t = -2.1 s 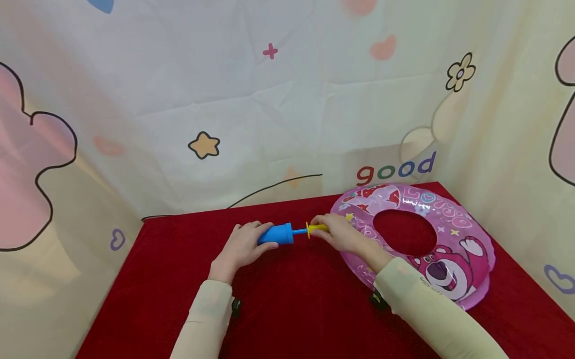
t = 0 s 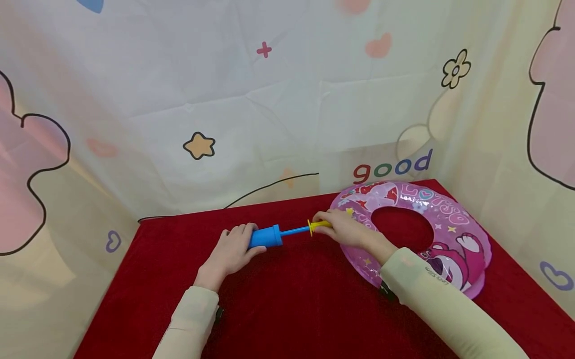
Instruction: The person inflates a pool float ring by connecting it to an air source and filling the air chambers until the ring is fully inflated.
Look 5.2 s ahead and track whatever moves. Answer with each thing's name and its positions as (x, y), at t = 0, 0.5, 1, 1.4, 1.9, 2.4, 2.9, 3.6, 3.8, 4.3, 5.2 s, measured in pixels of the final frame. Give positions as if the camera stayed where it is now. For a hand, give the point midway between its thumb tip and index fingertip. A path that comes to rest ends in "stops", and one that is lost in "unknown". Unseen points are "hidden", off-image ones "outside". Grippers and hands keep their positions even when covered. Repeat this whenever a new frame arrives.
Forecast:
blue and yellow hand air pump: (273, 236) (259, 238) (283, 232) (287, 237) (263, 240) (267, 237) (292, 234) (255, 241) (255, 240) (282, 235) (255, 237)
left hand: (266, 235) (254, 236) (278, 231) (281, 235) (257, 238) (263, 235) (286, 233) (250, 239) (251, 239) (277, 234) (252, 235)

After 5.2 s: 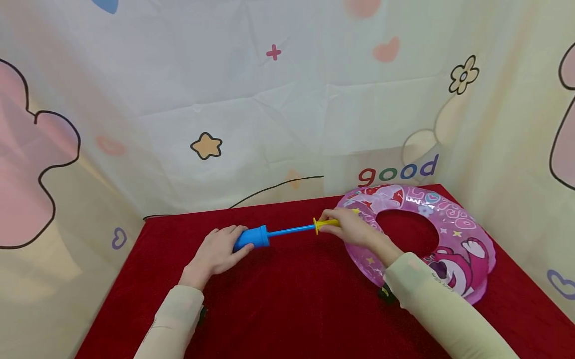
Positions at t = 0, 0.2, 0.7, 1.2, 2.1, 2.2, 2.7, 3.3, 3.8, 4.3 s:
blue and yellow hand air pump: (260, 237) (267, 236) (292, 232) (273, 234) (291, 228) (295, 228) (264, 234) (270, 231) (292, 231) (264, 236)
left hand: (257, 234) (263, 234) (288, 229) (269, 232) (286, 226) (289, 226) (260, 233) (267, 230) (287, 229) (260, 235)

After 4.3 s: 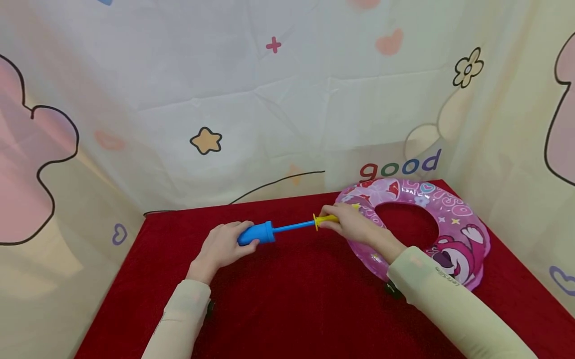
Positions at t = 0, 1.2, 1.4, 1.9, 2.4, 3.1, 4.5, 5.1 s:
blue and yellow hand air pump: (266, 232) (296, 230) (284, 231) (267, 231) (295, 228) (265, 231) (272, 229) (280, 229)
left hand: (262, 232) (290, 228) (279, 230) (263, 229) (291, 226) (262, 229) (267, 230) (276, 228)

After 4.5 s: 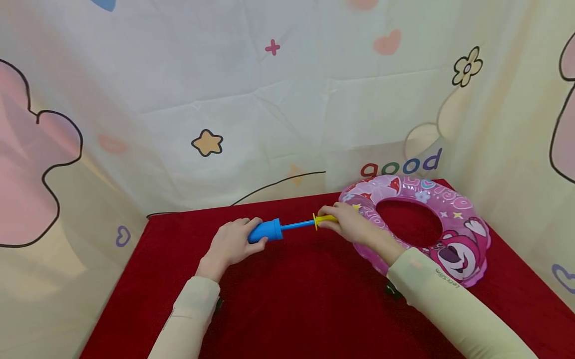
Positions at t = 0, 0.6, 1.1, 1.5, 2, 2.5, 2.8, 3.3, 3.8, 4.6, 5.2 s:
blue and yellow hand air pump: (273, 229) (281, 229) (301, 228) (271, 233) (271, 235) (298, 229) (284, 231) (264, 235) (294, 229) (263, 232) (293, 227)
left hand: (269, 230) (277, 228) (295, 227) (267, 233) (268, 233) (293, 228) (279, 232) (259, 233) (289, 226) (259, 232) (288, 226)

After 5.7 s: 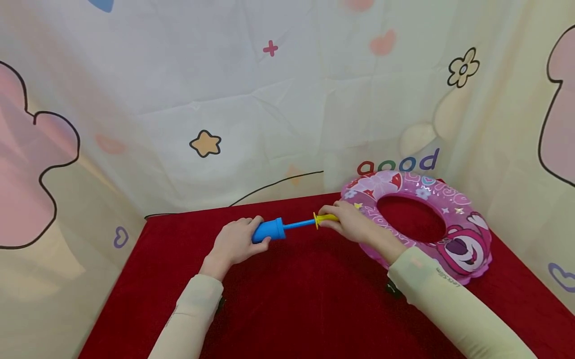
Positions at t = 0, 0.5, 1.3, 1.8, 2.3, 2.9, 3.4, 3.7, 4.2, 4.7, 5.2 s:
blue and yellow hand air pump: (277, 229) (267, 228) (290, 224) (259, 226) (283, 223) (288, 228) (267, 231) (281, 225) (293, 224) (265, 226) (282, 224)
left hand: (270, 230) (263, 229) (284, 226) (256, 228) (278, 224) (282, 228) (264, 230) (278, 227) (289, 223) (263, 226) (278, 224)

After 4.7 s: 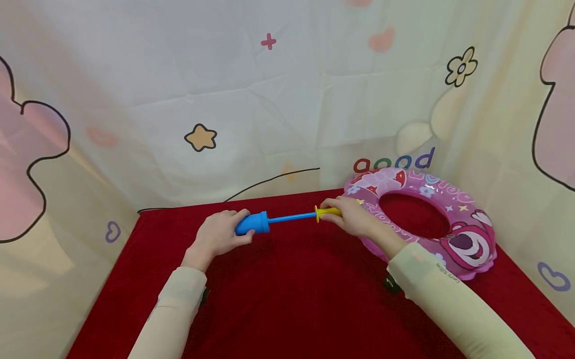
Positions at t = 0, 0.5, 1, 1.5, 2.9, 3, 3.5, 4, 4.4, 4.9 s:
blue and yellow hand air pump: (261, 222) (277, 221) (287, 225) (263, 225) (262, 226) (263, 225) (299, 221) (280, 224) (269, 226) (292, 222)
pink cartoon bear pool float ring: (419, 220) (414, 222) (413, 224) (419, 222) (419, 221) (419, 221) (418, 222) (428, 220) (431, 220) (419, 222)
left hand: (258, 222) (273, 221) (283, 225) (261, 225) (259, 225) (261, 225) (295, 221) (276, 224) (267, 226) (288, 222)

